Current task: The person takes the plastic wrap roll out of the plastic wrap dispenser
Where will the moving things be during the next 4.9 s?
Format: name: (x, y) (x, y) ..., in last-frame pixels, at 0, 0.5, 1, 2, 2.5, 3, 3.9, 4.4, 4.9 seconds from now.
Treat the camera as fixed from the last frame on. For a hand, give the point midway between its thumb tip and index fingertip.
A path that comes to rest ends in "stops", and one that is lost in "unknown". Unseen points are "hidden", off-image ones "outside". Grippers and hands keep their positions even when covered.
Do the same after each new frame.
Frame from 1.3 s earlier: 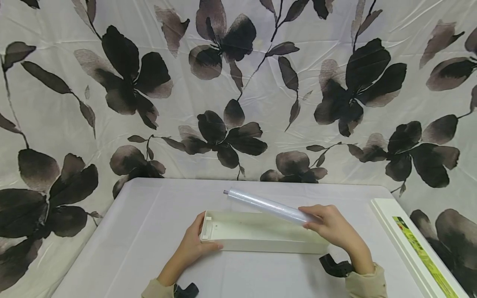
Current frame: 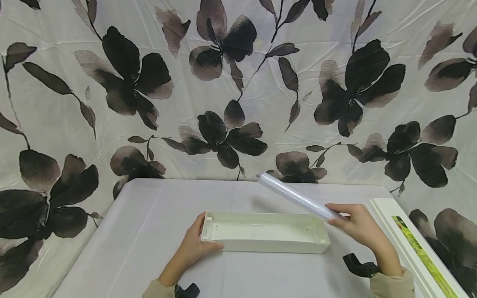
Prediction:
plastic wrap roll: (303, 200) (318, 199) (336, 206) (364, 234) (370, 239) (376, 244) stops
right hand: (319, 213) (336, 216) (351, 225) (378, 258) unknown

